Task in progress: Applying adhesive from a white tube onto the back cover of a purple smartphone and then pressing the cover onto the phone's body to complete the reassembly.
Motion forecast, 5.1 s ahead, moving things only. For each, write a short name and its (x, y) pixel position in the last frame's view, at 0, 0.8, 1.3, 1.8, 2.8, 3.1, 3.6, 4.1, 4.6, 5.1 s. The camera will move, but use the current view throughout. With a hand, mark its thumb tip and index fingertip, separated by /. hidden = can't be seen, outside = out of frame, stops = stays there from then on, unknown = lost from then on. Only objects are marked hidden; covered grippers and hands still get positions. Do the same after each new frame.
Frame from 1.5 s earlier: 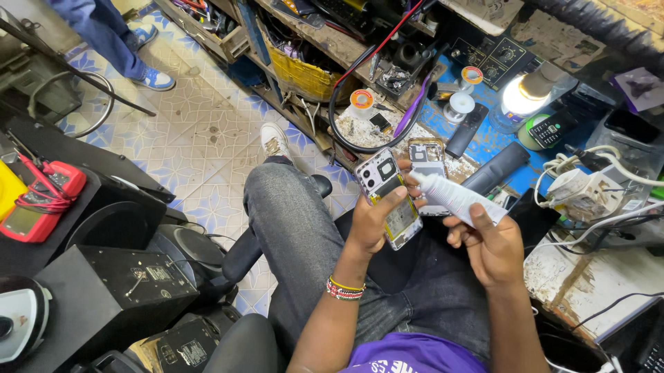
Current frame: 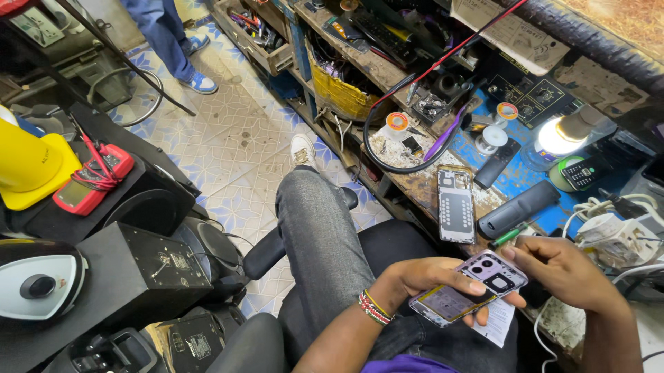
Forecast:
purple smartphone body: (469, 289) (470, 283) (467, 285) (467, 288) (474, 281) (462, 262) (437, 239) (430, 241) (437, 243) (452, 251)
phone back cover with dotted black pad: (455, 207) (455, 207) (455, 207) (455, 207) (455, 207) (455, 207) (455, 207) (455, 207) (457, 210) (479, 221)
white adhesive tube: (496, 319) (489, 301) (487, 303) (487, 314) (503, 293) (497, 270) (477, 238) (498, 216) (496, 217) (526, 221)
small white tube cap: hidden (490, 256) (496, 258) (501, 248) (513, 227) hidden hidden hidden hidden hidden
left hand: (481, 296)/(516, 306) (484, 307)/(493, 299) (475, 311)/(488, 303) (474, 313)/(474, 322) (491, 303)/(507, 309) (479, 270)/(501, 268) (455, 230)/(466, 229) (459, 230)/(453, 231) (461, 228)/(462, 239) (480, 245)/(486, 255)
right hand: (506, 257)/(539, 279) (497, 256)/(503, 261) (504, 261)/(487, 266) (498, 260)/(493, 268) (522, 226)/(503, 228) (499, 195)/(509, 181) (487, 250)/(471, 246) (493, 241)/(489, 231) (493, 242)/(485, 231) (512, 242)/(509, 226)

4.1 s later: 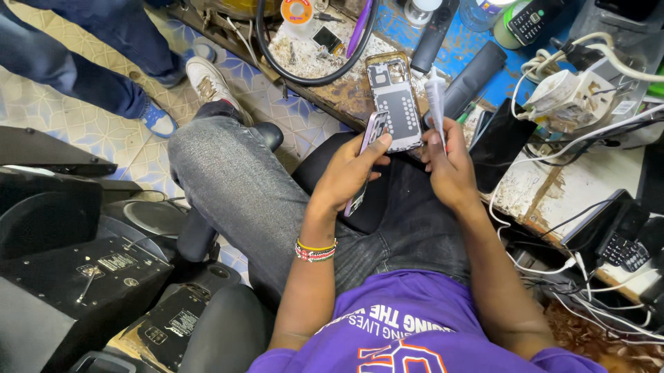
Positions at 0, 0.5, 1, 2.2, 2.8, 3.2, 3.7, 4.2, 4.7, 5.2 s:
purple smartphone body: (366, 163) (373, 165) (389, 176) hidden hidden hidden (380, 115) stops
phone back cover with dotted black pad: (394, 106) (393, 107) (417, 116) (377, 156) (381, 161) (381, 161) (389, 163) stops
white adhesive tube: (437, 106) (435, 106) (467, 107) (482, 151) (489, 162) (485, 161) (473, 143) (463, 146) (464, 148) (457, 150)
left hand: (393, 144)/(391, 141) (396, 142)/(400, 150) (419, 162)/(428, 167) (336, 127)/(409, 128) (347, 131)/(413, 132) (349, 133)/(413, 133) (365, 136)/(416, 135) (368, 138)/(414, 138) (368, 140)/(416, 138) (371, 138)/(419, 154)
right hand: (435, 138)/(430, 127) (436, 137)/(426, 126) (455, 137)/(450, 117) (502, 178)/(496, 154) (528, 165)/(508, 149) (503, 187)/(470, 149) (495, 155)/(490, 138) (484, 159)/(478, 145) (486, 161)/(479, 146) (480, 163)/(474, 148)

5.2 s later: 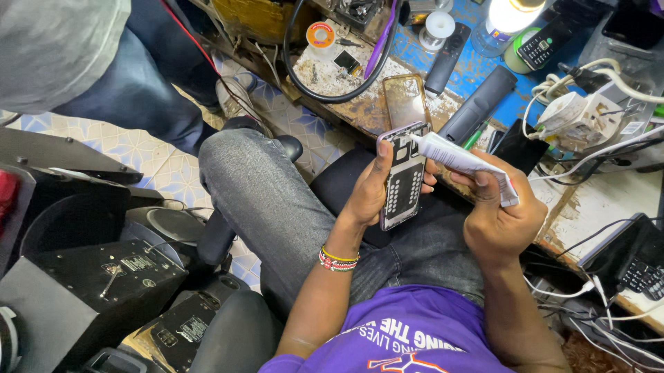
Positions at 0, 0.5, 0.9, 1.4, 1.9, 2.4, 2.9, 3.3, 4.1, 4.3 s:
white adhesive tube: (465, 163) (466, 162) (461, 162) (449, 163) (448, 161) (441, 168) (435, 180) (435, 178) (425, 194) (423, 203)
left hand: (384, 151)/(429, 168) (384, 152)/(429, 167) (384, 150)/(429, 165) (381, 150)/(419, 157) (379, 147)/(423, 164) (377, 144)/(431, 160) (375, 143)/(432, 160) (375, 141)/(432, 158) (369, 137)/(426, 156) (368, 136)/(425, 155)
right hand: (487, 175)/(482, 162) (487, 176)/(483, 162) (480, 176)/(476, 164) (467, 171)/(459, 160) (469, 173)/(465, 160) (467, 179)/(457, 166) (462, 194)/(451, 177) (462, 191)/(453, 176) (454, 204)/(444, 190) (452, 207)/(438, 196)

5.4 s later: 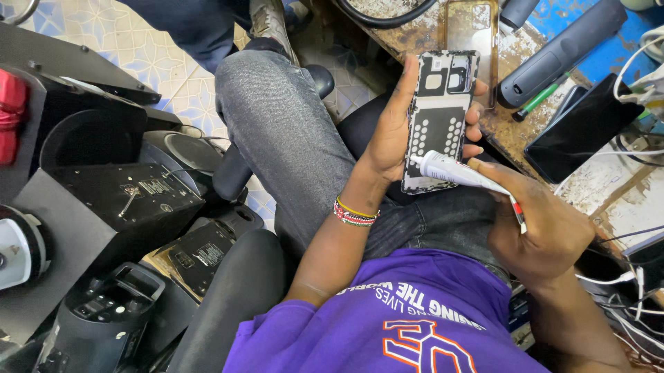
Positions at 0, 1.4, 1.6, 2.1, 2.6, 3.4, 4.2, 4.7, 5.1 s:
phone back cover with dotted black pad: (439, 122) (431, 114) (428, 112) (423, 106) (413, 102) (402, 98) (407, 99) stops
white adhesive tube: (467, 177) (462, 206) (468, 208) (466, 193) (480, 201) (480, 199) (496, 188) (507, 182) (510, 181)
left hand: (409, 67)/(484, 95) (393, 63)/(473, 81) (388, 62)/(471, 79) (378, 59)/(457, 68) (354, 65)/(437, 57) (338, 80)/(422, 53) (341, 79)/(428, 53) stops
right hand: (516, 196)/(488, 170) (500, 214)/(472, 197) (517, 221)/(480, 198) (507, 215)/(480, 187) (518, 218)/(496, 199) (511, 213)/(498, 196) (531, 203)/(511, 187) (542, 197)/(527, 183) (547, 199)/(532, 182)

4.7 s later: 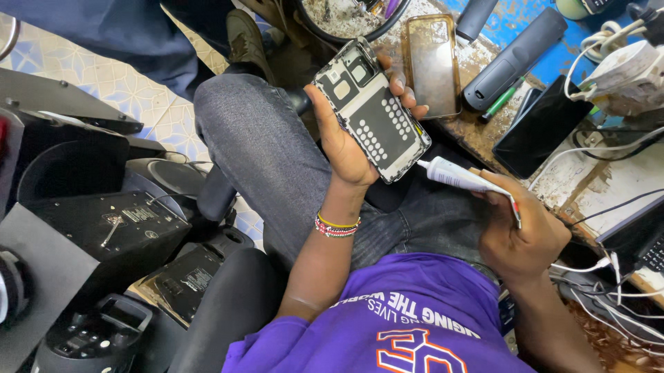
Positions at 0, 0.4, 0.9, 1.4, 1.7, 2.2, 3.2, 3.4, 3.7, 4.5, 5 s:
phone back cover with dotted black pad: (371, 111) (372, 112) (375, 113) (380, 117) (382, 118) (387, 119) (389, 122) (391, 122) (392, 123) (398, 127) (401, 129)
white adhesive tube: (471, 181) (473, 180) (483, 173) (483, 169) (482, 164) (482, 157) (484, 146) (486, 143) (488, 137) (498, 124) (508, 115)
left hand: (309, 97)/(388, 71) (308, 96)/(388, 70) (312, 96)/(395, 72) (322, 92)/(406, 76) (327, 93)/(410, 79) (335, 95)/(417, 83) (341, 96)/(427, 87) (346, 94)/(421, 86) (349, 96)/(423, 82) (354, 97)/(434, 94) (358, 100)/(445, 90)
right hand: (503, 192)/(488, 180) (507, 194)/(493, 180) (512, 188)/(506, 174) (511, 185)/(504, 170) (511, 180)/(504, 164) (513, 173)/(505, 157) (517, 163)/(508, 147) (518, 161)/(510, 144) (522, 153)/(513, 136) (536, 140)/(521, 125) (545, 135)/(534, 117)

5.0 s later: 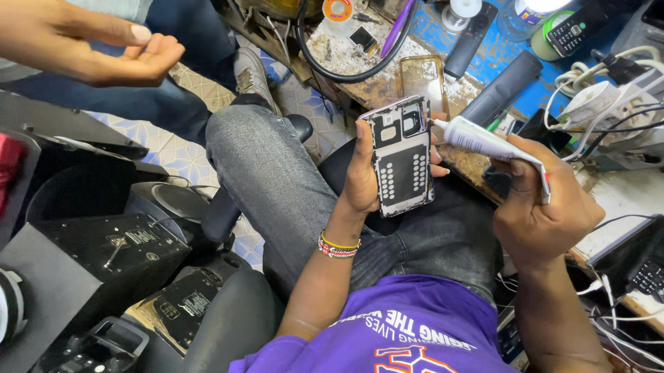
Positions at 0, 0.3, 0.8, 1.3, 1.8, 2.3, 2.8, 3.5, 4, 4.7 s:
phone back cover with dotted black pad: (398, 156) (402, 159) (403, 159) (403, 158) (379, 149) (398, 173) (386, 156) (377, 148) (382, 148) (383, 148)
white adhesive tube: (493, 145) (498, 138) (500, 129) (484, 140) (495, 134) (459, 144) (426, 132) (408, 111) (420, 117) (421, 117)
left hand: (360, 130)/(437, 122) (366, 133)/(436, 125) (368, 132)/(439, 128) (368, 131)/(432, 140) (324, 118)/(403, 110) (370, 132)/(439, 148) (350, 110)/(419, 125) (336, 108)/(397, 109) (348, 117)/(405, 109) (354, 118)/(404, 108)
right hand: (527, 163)/(516, 146) (535, 154)/(524, 138) (538, 144)/(525, 130) (515, 155)/(505, 136) (505, 153)/(498, 137) (446, 165)/(450, 152) (439, 162)/(433, 144) (458, 92)/(460, 84) (459, 116)/(460, 105) (456, 125)/(462, 114)

